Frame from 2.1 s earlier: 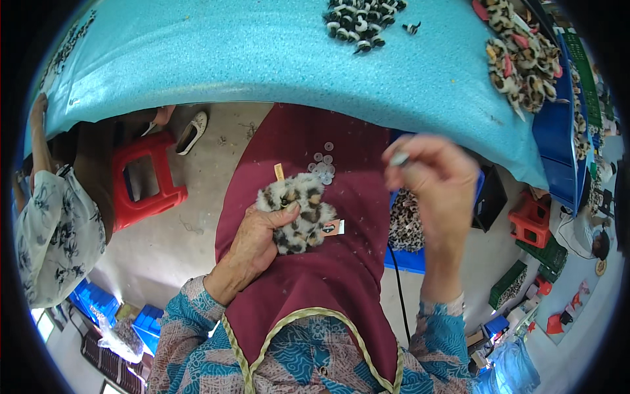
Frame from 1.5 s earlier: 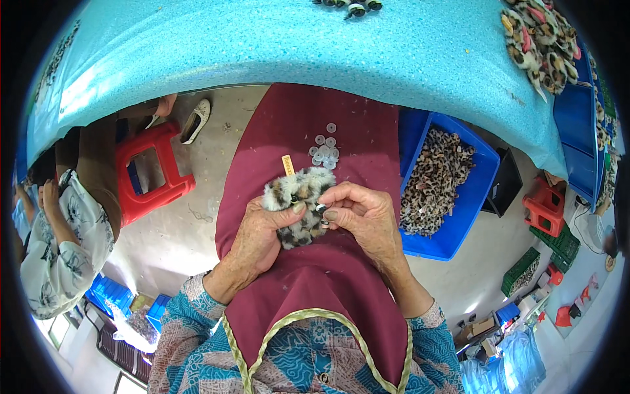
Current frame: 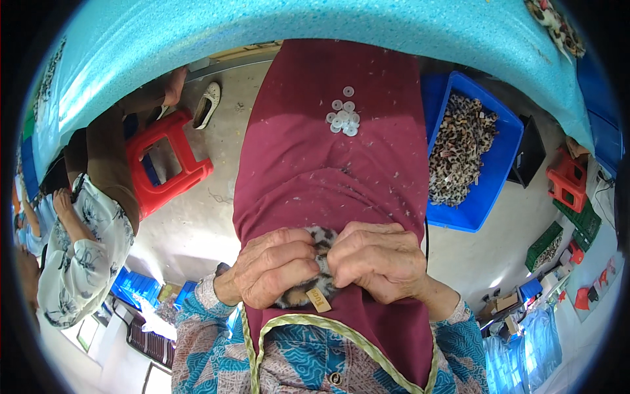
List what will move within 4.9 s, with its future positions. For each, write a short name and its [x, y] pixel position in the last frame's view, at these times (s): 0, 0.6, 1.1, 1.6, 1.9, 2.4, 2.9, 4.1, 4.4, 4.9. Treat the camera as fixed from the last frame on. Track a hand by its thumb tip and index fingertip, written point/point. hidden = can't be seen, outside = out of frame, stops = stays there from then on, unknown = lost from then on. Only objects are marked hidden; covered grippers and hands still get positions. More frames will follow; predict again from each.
leopard-print plush toy shell: [313, 266] [315, 270] [322, 273] [318, 266] [312, 265] [308, 265] [307, 237] [307, 203] [315, 205] [335, 220]
translucent plastic washer: hidden hidden [351, 88] [319, 210] [313, 237] [313, 240] hidden hidden hidden hidden
left hand: [311, 281]/[316, 264] [323, 271]/[322, 252] [328, 296]/[324, 270] [319, 287]/[316, 260] [315, 277]/[313, 255] [316, 265]/[312, 246] [299, 234]/[310, 208] [303, 197]/[304, 180] [307, 216]/[310, 188] [337, 231]/[348, 209]
right hand: [334, 280]/[343, 276] [334, 264]/[333, 256] [357, 87]/[351, 80] [326, 206]/[318, 200] [325, 236]/[317, 227] [324, 242]/[317, 232] [325, 234]/[329, 225] [313, 202]/[315, 189] [332, 188]/[330, 182] [354, 193]/[348, 183]

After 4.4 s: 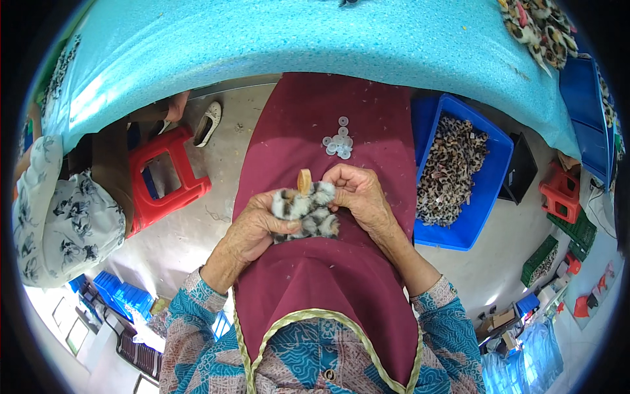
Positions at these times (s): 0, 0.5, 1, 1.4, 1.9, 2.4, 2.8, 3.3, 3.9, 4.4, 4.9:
leopard-print plush toy shell: [306, 211] [326, 226] [308, 229] [319, 239] [323, 230] [324, 238] [321, 239] [315, 211] [317, 223] [325, 230] [321, 224]
black and white plastic toy eye: hidden hidden hidden [327, 239] [339, 228] [341, 230] [339, 233] [327, 203] [327, 221] [340, 221] [330, 209]
left hand: [298, 220]/[302, 195] [327, 235]/[339, 215] [295, 222]/[316, 210] [315, 255]/[333, 227] [319, 240]/[328, 218] [301, 221]/[326, 218] [303, 223]/[328, 223] [291, 207]/[321, 199] [297, 206]/[322, 202] [312, 224]/[331, 218] [309, 220]/[323, 204]
right hand: [323, 195]/[321, 189] [344, 198]/[338, 189] [332, 206]/[322, 200] [330, 210]/[329, 217] [344, 212]/[330, 199] [342, 212]/[333, 199] [341, 217]/[340, 195] [323, 245]/[317, 236] [323, 202]/[321, 184] [328, 197]/[328, 192] [357, 199]/[356, 180]

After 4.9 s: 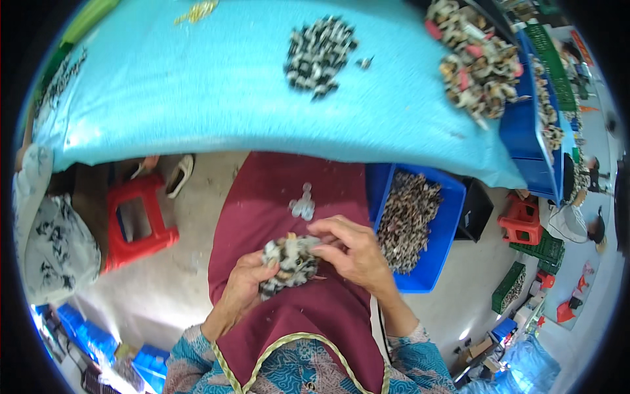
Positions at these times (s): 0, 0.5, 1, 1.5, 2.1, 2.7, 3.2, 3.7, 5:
leopard-print plush toy shell: [289, 264] [276, 253] [283, 251] [285, 260] [292, 272] [288, 300] [271, 309] [267, 313] [284, 311]
black and white plastic toy eye: [297, 251] [289, 241] [295, 235] hidden hidden hidden hidden hidden hidden
black and white plastic toy eye: [364, 63] [369, 62] [317, 243] [296, 261] hidden hidden hidden hidden hidden
translucent plastic washer: [307, 187] [307, 187] [307, 187] [307, 187] [307, 187] [307, 187] [307, 187] [307, 187] [276, 286]
left hand: [278, 260]/[290, 247] [267, 249]/[278, 237] [269, 236]/[288, 230] [284, 252]/[292, 245] [297, 277]/[299, 262] [274, 303]/[281, 292] [265, 329]/[261, 321] [272, 312]/[254, 297] [259, 301]/[271, 300]
right hand: [320, 242]/[319, 226] [379, 66]/[370, 52] [326, 243]/[316, 233] [304, 266]/[304, 254] [304, 270]/[307, 265] [305, 308]/[301, 298] [297, 338]/[288, 336] [288, 334]/[280, 326] [284, 287]/[276, 279]

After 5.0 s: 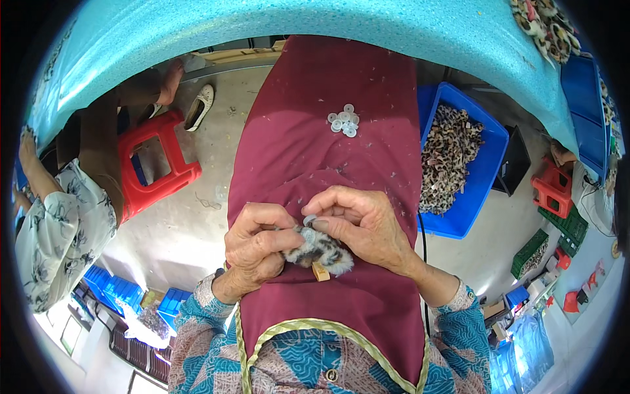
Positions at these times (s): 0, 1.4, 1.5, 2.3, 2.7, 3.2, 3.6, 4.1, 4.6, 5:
leopard-print plush toy shell: [317, 251] [282, 185] [282, 183] [304, 194] [425, 203] hidden hidden hidden hidden hidden
leopard-print plush shell with pink patch: [530, 20] [530, 20] [530, 20] [530, 20] [530, 20] [530, 20] [497, 12] [370, 137] [350, 151] [351, 153]
left hand: [288, 239]/[303, 238] [273, 173]/[277, 159] [271, 174]/[277, 159] [280, 206]/[294, 159] [378, 239]/[403, 186] [363, 178]/[364, 168] [355, 146]/[361, 138] [355, 140]/[352, 134] [330, 118]/[316, 100] [338, 151]/[332, 150]
right hand: [318, 222]/[309, 212] [288, 192]/[298, 168] [284, 191]/[295, 168] [322, 167]/[317, 158] [448, 202]/[448, 190] [528, 65]/[532, 53] [525, 52]/[528, 46] [403, 158]/[413, 142] [367, 173]/[349, 129] [352, 172]/[343, 140]

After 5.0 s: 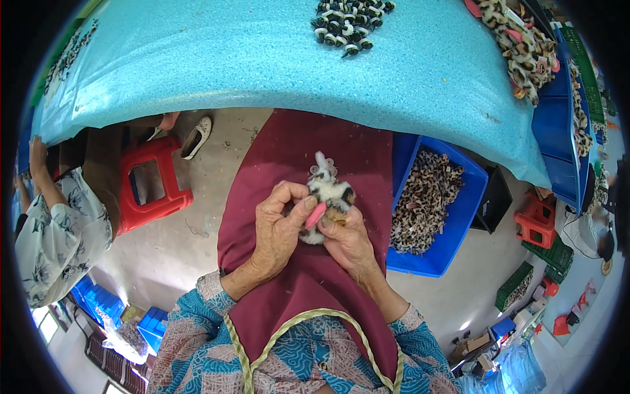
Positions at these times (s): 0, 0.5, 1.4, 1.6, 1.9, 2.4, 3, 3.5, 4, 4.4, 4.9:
leopard-print plush shell with pink patch: [326, 205] [320, 219] [328, 204] [323, 223] [312, 222] [309, 240] [315, 241] [306, 233] [296, 225] [292, 220] [293, 211]
black and white plastic toy eye: hidden hidden hidden hidden hidden hidden hidden hidden [364, 58] [383, 63] [326, 201]
left hand: [315, 203]/[311, 201] [304, 206]/[305, 219] [306, 213]/[301, 201] [321, 241]/[324, 213] [313, 217]/[318, 210] [298, 219]/[316, 220] [304, 219]/[321, 225] [296, 219]/[308, 215] [286, 210]/[297, 207] [280, 205]/[291, 199] [282, 195]/[295, 191]
right hand: [326, 221]/[321, 192] [312, 224]/[317, 208] [336, 208]/[336, 193] [337, 215]/[334, 200] [347, 215]/[350, 193] [327, 219]/[327, 224] [336, 222]/[338, 230] [378, 180]/[380, 175] [375, 67]/[373, 47] [392, 69]/[390, 52] [332, 204]/[325, 188]

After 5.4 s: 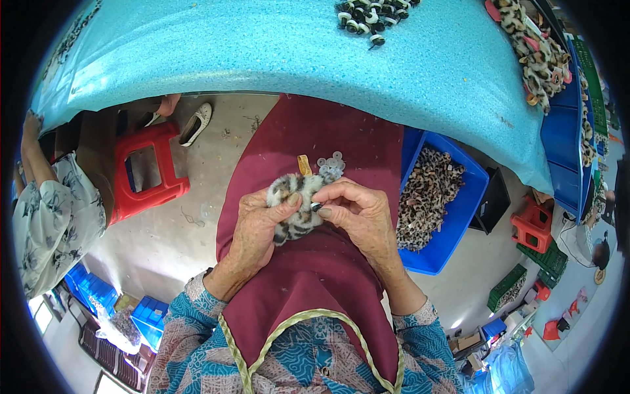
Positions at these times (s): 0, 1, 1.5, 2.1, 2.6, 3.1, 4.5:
leopard-print plush shell with pink patch: [296, 206] [311, 251] [292, 276] [311, 275] [305, 270] [299, 269] [304, 197]
translucent plastic washer: hidden hidden hidden [337, 157] [315, 205] [298, 246] hidden
left hand: [298, 196]/[307, 187] [307, 256]/[310, 237] [296, 275]/[299, 257] [292, 270]/[309, 263] [291, 275]/[302, 263] [292, 269]/[298, 258] [290, 194]/[292, 176]
right hand: [321, 213]/[315, 200] [327, 250]/[321, 232] [308, 291]/[312, 286] [343, 152]/[340, 143] [319, 205]/[315, 200] [307, 247]/[300, 242] [308, 192]/[303, 185]

